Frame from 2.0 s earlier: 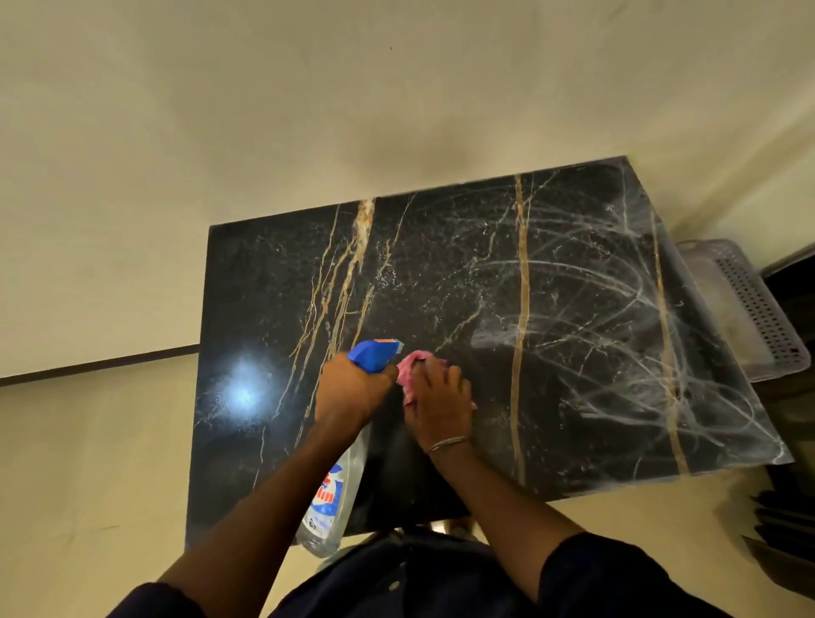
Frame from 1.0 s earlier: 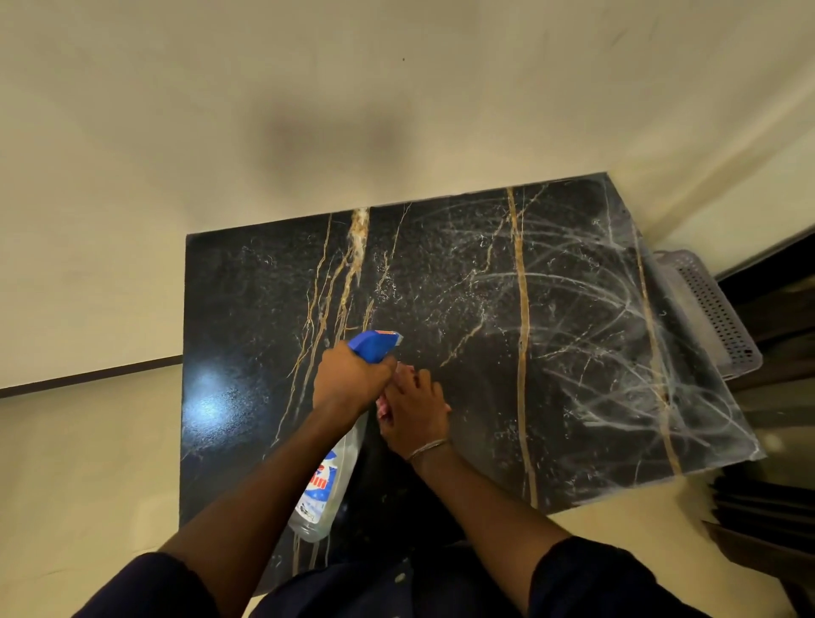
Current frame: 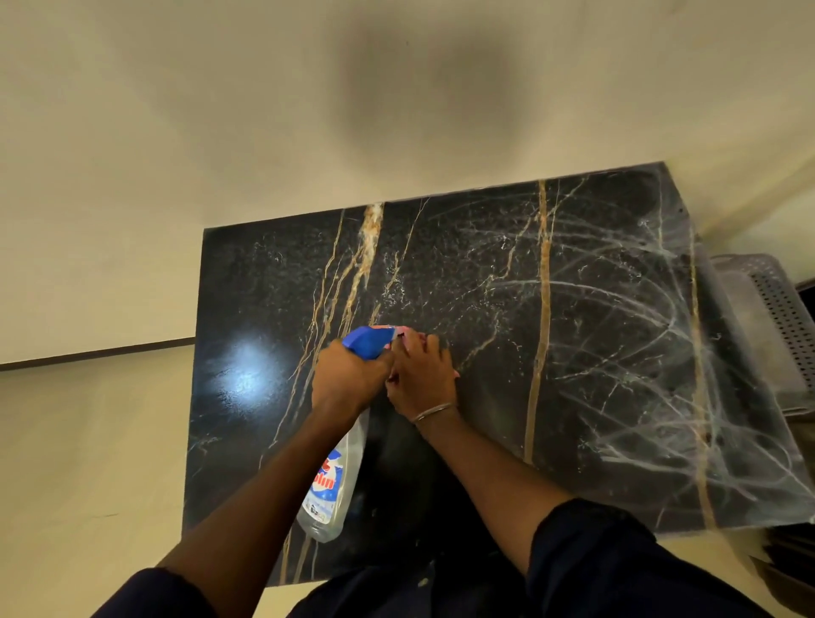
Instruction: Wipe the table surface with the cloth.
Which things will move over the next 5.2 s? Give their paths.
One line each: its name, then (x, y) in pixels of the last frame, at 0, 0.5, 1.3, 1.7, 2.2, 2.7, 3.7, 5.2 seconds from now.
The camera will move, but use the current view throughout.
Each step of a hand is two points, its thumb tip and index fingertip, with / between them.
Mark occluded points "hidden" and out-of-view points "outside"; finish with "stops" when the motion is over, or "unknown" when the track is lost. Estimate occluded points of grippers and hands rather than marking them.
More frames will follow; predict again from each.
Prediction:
clear spray bottle with blue nozzle: (346, 446) (359, 434) (359, 397) (357, 389) (358, 364) (365, 334) (363, 355) (444, 394)
pink checked cloth: (407, 339) (503, 305) (509, 284) (439, 273) (511, 233) (405, 233) (404, 280) (558, 315)
left hand: (389, 346)/(376, 349) (397, 345)/(385, 344) (397, 314)/(385, 313) (393, 306)/(379, 302) (392, 283)/(379, 280) (399, 253)/(383, 250) (395, 262)/(381, 263) (496, 297)/(483, 300)
right hand: (393, 378)/(401, 340) (491, 326)/(515, 305) (499, 303)/(520, 283) (431, 297)/(449, 272) (504, 251)/(522, 229) (401, 261)/(410, 233) (406, 302)/(393, 277) (568, 292)/(546, 288)

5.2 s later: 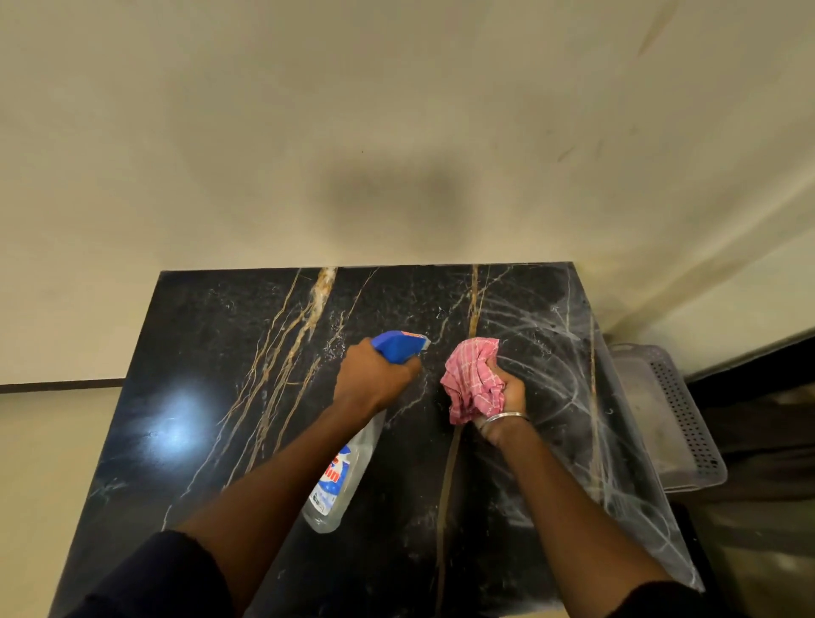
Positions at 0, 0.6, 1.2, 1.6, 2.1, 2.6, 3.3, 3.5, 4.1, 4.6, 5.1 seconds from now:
clear spray bottle with blue nozzle: (359, 442) (372, 392) (371, 393) (373, 398) (378, 385) (378, 378) (396, 373) (398, 375) (398, 395) (406, 415) (412, 431)
pink checked cloth: (472, 380) (438, 297) (432, 333) (397, 309) (491, 283) (429, 290) (437, 293) (430, 299) (454, 311) (491, 325) (440, 364)
left hand: (414, 358)/(403, 359) (414, 317)/(404, 317) (414, 319)/(404, 318) (410, 319)/(399, 318) (416, 309)/(404, 313) (411, 307)/(401, 306) (425, 303)/(417, 303) (430, 305)/(420, 303) (432, 319)/(422, 320) (439, 334)/(431, 335) (446, 344)/(439, 345)
right hand: (482, 360)/(463, 355) (438, 316)/(443, 293) (433, 357)/(438, 331) (400, 334)/(399, 312) (487, 297)/(499, 286) (430, 307)/(435, 285) (433, 312)/(443, 291) (432, 319)/(436, 296) (448, 330)/(460, 310) (487, 343)/(496, 325) (432, 398)/(440, 365)

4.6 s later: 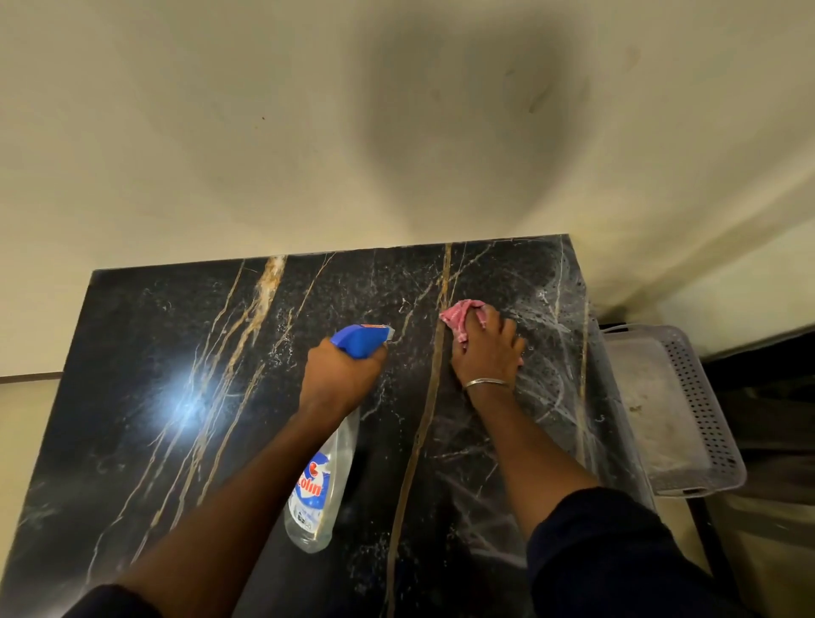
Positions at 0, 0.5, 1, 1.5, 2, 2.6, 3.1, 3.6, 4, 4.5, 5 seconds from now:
clear spray bottle with blue nozzle: (335, 447) (338, 470) (342, 482) (342, 509) (326, 539) (323, 563) (321, 603) outside outside outside outside
pink checked cloth: (462, 319) (399, 368) (500, 344) (420, 385) (489, 396) (515, 421) (406, 471) (539, 473) (425, 522) (536, 523) (420, 579)
left hand: (380, 345)/(370, 347) (384, 360)/(376, 362) (388, 372)/(376, 374) (390, 395)/(378, 398) (379, 424)/(368, 426) (381, 446)/(369, 442) (383, 481)/(369, 488) (370, 515)/(356, 517) (382, 538)/(366, 541) (367, 552)/(355, 546) (396, 572)/(382, 573)
right hand: (457, 341)/(469, 318) (390, 407)/(400, 368) (493, 368)/(511, 345) (421, 417)/(432, 384) (479, 423)/(502, 396) (512, 450)/(526, 423) (398, 511)/(414, 469) (533, 500)/(553, 473) (421, 565)/(436, 527) (528, 557)/(552, 528) outside/(432, 579)

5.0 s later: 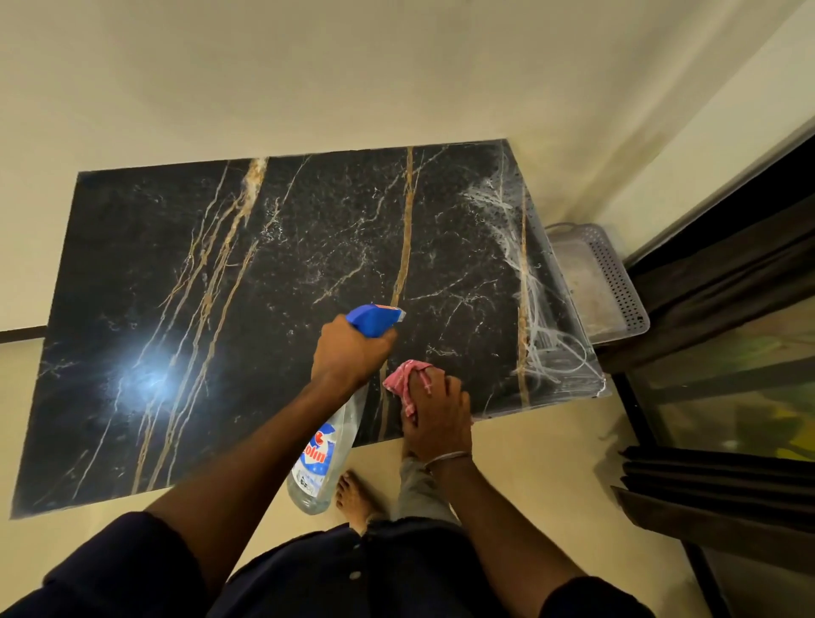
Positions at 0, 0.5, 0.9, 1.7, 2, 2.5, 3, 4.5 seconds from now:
clear spray bottle with blue nozzle: (341, 419) (388, 399) (424, 381) (445, 371) (446, 366) (428, 355) (407, 325) (418, 281)
pink checked cloth: (406, 380) (538, 366) (460, 382) (459, 332) (487, 314) (463, 306) (511, 282) (475, 251)
left hand: (390, 329)/(379, 332) (437, 318)/(429, 318) (471, 298)/(462, 301) (479, 289)/(470, 295) (479, 287)/(469, 289) (460, 274)/(448, 277) (446, 248)/(435, 250) (445, 212)/(439, 210)
right hand: (406, 414)/(416, 378) (532, 387)/(546, 370) (465, 410)/(466, 380) (453, 363)/(464, 330) (489, 340)/(497, 311) (464, 333)/(474, 304) (513, 303)/(522, 284) (479, 272)/(487, 251)

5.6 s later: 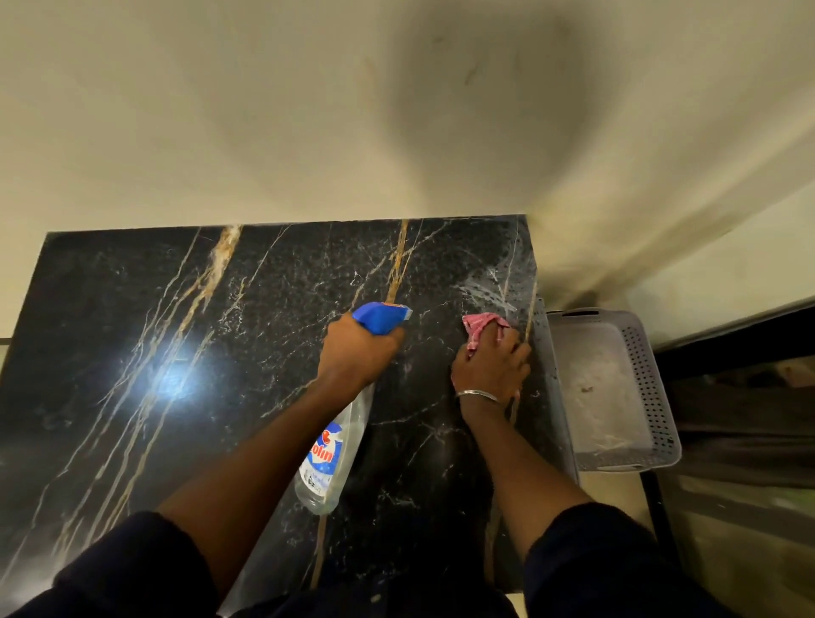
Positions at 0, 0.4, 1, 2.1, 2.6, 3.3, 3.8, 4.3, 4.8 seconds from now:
clear spray bottle with blue nozzle: (349, 419) (343, 405) (345, 392) (336, 349) (347, 338) (353, 364) (371, 386) (386, 395) (392, 419)
pink checked cloth: (481, 329) (412, 323) (412, 294) (416, 244) (497, 220) (515, 227) (419, 277) (522, 277) (484, 308)
left hand: (399, 328)/(389, 326) (393, 314)/(381, 311) (389, 304)/(379, 302) (377, 269)/(369, 266) (384, 256)/(374, 256) (391, 278)/(381, 276) (412, 295)/(403, 295) (430, 302)/(421, 298) (439, 320)/(429, 321)
right hand: (466, 348)/(493, 331) (409, 352)/(420, 319) (404, 320)/(422, 298) (414, 267)/(425, 244) (484, 238)/(506, 227) (512, 245)/(524, 233) (420, 308)/(428, 280) (516, 299)/(532, 282) (481, 336)/(492, 309)

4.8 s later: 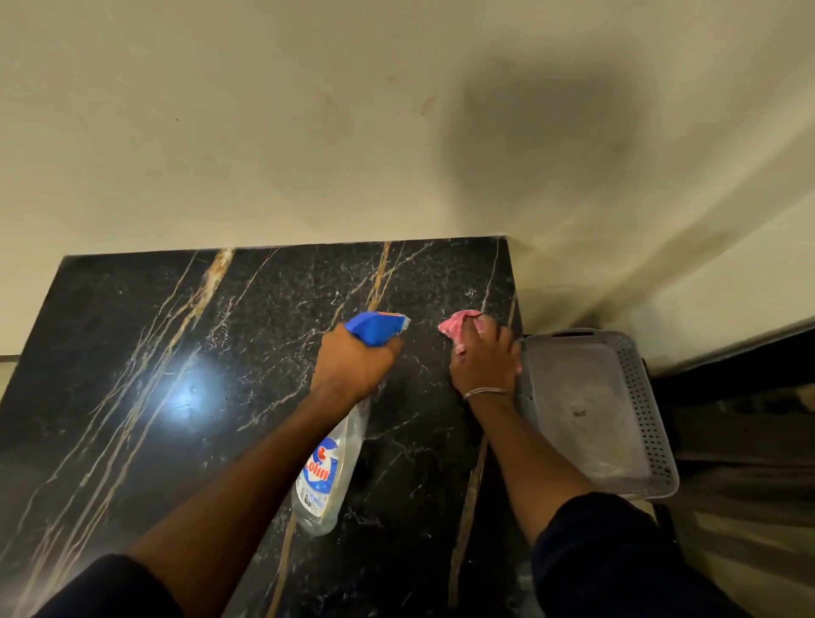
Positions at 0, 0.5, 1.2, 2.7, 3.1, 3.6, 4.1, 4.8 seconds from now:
clear spray bottle with blue nozzle: (345, 433) (351, 454) (358, 490) (343, 610) outside outside outside outside
pink checked cloth: (460, 327) (475, 348) (517, 363) (494, 455) (517, 478) (523, 526) (467, 574) hidden
left hand: (396, 337)/(386, 337) (402, 351)/(391, 354) (411, 384)/(400, 388) (412, 498)/(399, 494) (414, 516)/(400, 509) (430, 551)/(419, 543) (412, 578)/(398, 567) outside
right hand: (456, 355)/(468, 329) (468, 377)/(487, 350) (513, 389)/(526, 369) (489, 485)/(505, 458) (505, 507)/(529, 481) (520, 562)/(538, 532) (461, 616)/(485, 578) unknown

